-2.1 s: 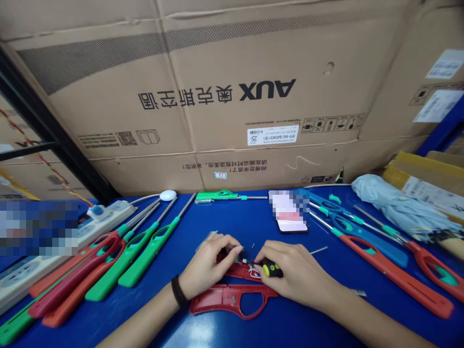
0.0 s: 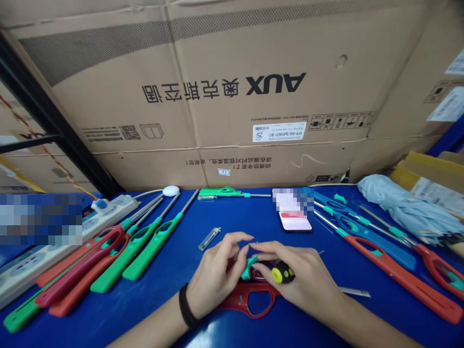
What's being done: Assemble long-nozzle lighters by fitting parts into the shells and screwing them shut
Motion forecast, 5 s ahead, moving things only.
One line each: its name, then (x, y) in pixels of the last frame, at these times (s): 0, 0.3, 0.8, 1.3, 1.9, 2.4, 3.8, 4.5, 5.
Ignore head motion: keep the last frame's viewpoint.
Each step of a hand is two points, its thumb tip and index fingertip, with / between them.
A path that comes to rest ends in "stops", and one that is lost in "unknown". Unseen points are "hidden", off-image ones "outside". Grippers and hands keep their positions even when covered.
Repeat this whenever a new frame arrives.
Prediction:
black and yellow screwdriver: (282, 274) (281, 278) (297, 256) (298, 256) (293, 259) (292, 261) (290, 252) (286, 275) (286, 278)
empty red lighter shell half: (239, 299) (243, 316) (239, 315) stops
teal plastic trigger: (248, 267) (249, 277) (271, 259) (271, 263) (267, 265) (268, 263) (269, 251) (266, 246) (266, 246)
left hand: (245, 251)/(251, 240) (251, 260)/(259, 251) (251, 266)/(254, 266) (251, 266)/(253, 266) (254, 268)/(255, 266) (258, 277)/(256, 268) (257, 276)/(255, 279) (254, 271)/(257, 276) (255, 271)/(254, 276)
right hand: (260, 265)/(251, 253) (262, 269)/(256, 270) (284, 255)/(277, 257) (284, 255)/(277, 258) (281, 260)/(275, 262) (283, 262)/(276, 264) (284, 252)/(277, 251) (274, 279)/(270, 277) (275, 276)/(269, 276)

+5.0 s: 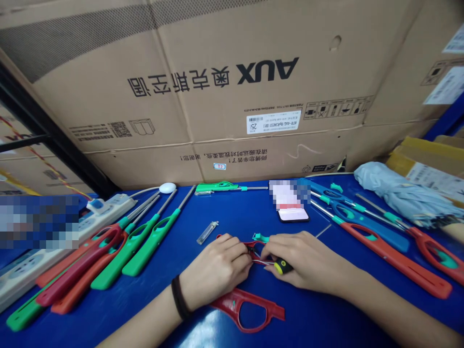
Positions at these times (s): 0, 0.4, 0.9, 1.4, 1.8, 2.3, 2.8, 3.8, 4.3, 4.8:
black and yellow screwdriver: (283, 266) (280, 264) (279, 260) (277, 259) (278, 259) (277, 260) (280, 256) (278, 240) (273, 241) (284, 237)
red lighter body with metal nozzle: (256, 255) (255, 252) (255, 251) (253, 250) (253, 249) (253, 248) (252, 249) (255, 259) (259, 267) (259, 266)
left hand: (253, 261)/(252, 266) (250, 256)/(251, 260) (249, 255)/(252, 257) (251, 259)/(255, 256) (248, 253)/(258, 254) (250, 255)/(257, 254) (247, 253)/(250, 252) (251, 265)/(255, 249) (257, 274)/(261, 258) (256, 272)/(260, 255)
right hand: (272, 264)/(266, 265) (278, 263)/(274, 267) (278, 262)/(269, 264) (276, 261)/(259, 257) (277, 259)/(262, 260) (277, 257)/(264, 259) (270, 253)/(261, 252) (264, 242)/(259, 235) (263, 242)/(258, 237) (271, 238)/(263, 227)

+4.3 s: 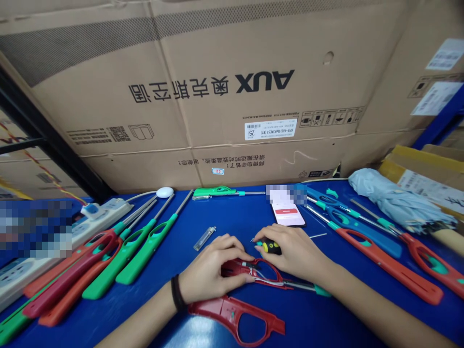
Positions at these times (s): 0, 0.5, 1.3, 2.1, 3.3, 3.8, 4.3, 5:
black and yellow screwdriver: (270, 247) (281, 243) (282, 243) (287, 240) (281, 245) (271, 256) (272, 260) (274, 264)
red lighter body with metal nozzle: (257, 274) (256, 273) (253, 265) (250, 259) (249, 257) (249, 264) stops
empty red lighter shell half: (236, 314) (236, 314) (236, 314) (234, 295) stops
left hand: (254, 282)/(258, 264) (253, 280)/(257, 262) (250, 271)/(252, 255) (242, 255)/(244, 253) (245, 270)/(247, 253) (249, 273)/(251, 259) (249, 272)/(251, 257) (208, 236)/(207, 235)
right hand: (260, 248)/(256, 243) (268, 244)/(260, 233) (268, 250)/(270, 240) (276, 242)/(274, 244) (265, 248)/(265, 247) (263, 261)/(264, 265) (260, 274)/(263, 270) (259, 272)/(262, 271)

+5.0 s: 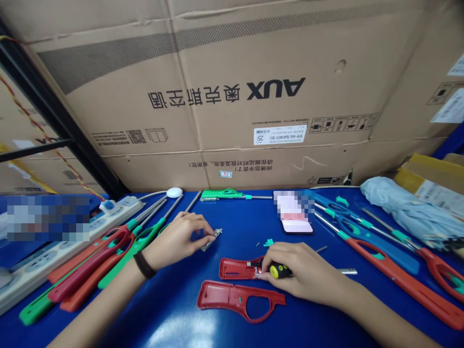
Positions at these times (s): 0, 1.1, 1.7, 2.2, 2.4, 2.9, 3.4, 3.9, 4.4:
black and yellow screwdriver: (279, 271) (279, 269) (279, 270) (277, 272) (278, 272) (279, 273) (279, 279) (278, 283) (283, 273)
clear lighter fuel tank: (211, 239) (235, 269) (236, 269) (237, 270) (237, 269) (238, 269) (239, 271) (239, 271) (227, 271)
left hand: (214, 238)/(214, 237) (239, 273)/(247, 268) (238, 274)/(245, 269) (239, 275)/(247, 270) (240, 276)/(248, 270) (241, 276)/(247, 268) (242, 277)/(249, 270) (242, 276)/(249, 269) (232, 275)/(240, 271)
right hand: (264, 278)/(267, 277) (269, 270)/(263, 272) (269, 272)/(264, 274) (264, 274)/(260, 275) (265, 272)/(260, 274) (263, 272)/(260, 274) (266, 275)/(258, 277) (267, 274)/(257, 278) (265, 285)/(266, 271)

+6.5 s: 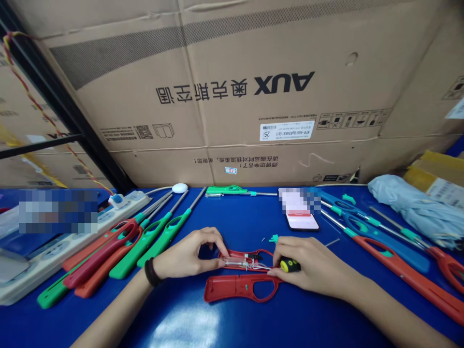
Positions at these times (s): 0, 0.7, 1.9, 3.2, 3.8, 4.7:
black and yellow screwdriver: (289, 265) (291, 262) (295, 242) (281, 272) (279, 275) (289, 269)
left hand: (227, 259)/(229, 259) (242, 263)/(246, 266) (249, 269)/(256, 265) (250, 271)/(254, 270) (249, 273)/(252, 272) (247, 273)/(253, 262)
right hand: (273, 271)/(278, 270) (274, 267)/(279, 266) (283, 246)/(283, 235) (270, 272)/(265, 274) (275, 271)/(266, 272) (272, 265)/(267, 265)

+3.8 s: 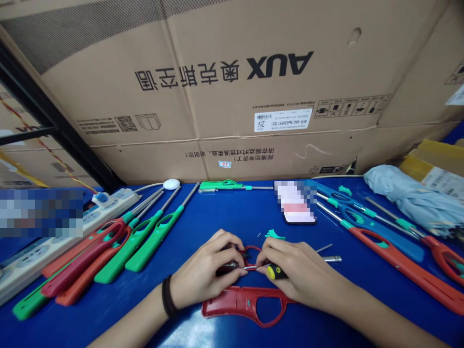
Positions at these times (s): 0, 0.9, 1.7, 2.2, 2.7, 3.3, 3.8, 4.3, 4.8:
black and yellow screwdriver: (275, 272) (285, 265) (281, 269) (291, 260) (291, 241) (281, 257) (290, 252) (288, 259) (286, 266)
teal plastic trigger: (273, 234) (273, 234) (273, 234) (273, 234) (274, 239) (263, 257) (261, 258) stops
left hand: (244, 271)/(246, 270) (241, 272)/(248, 259) (240, 268)/(248, 266) (241, 270)/(247, 268) (243, 271)/(249, 271) (244, 272)/(252, 271) (245, 272)/(252, 270) (245, 272)/(253, 271) (245, 274)/(258, 270)
right hand: (271, 267)/(261, 269) (267, 262)/(263, 262) (267, 268)/(258, 268) (270, 257)/(264, 255) (278, 244)/(272, 238) (269, 261)/(258, 256) (276, 257)/(271, 256) (279, 258)/(271, 263) (279, 264)/(271, 268)

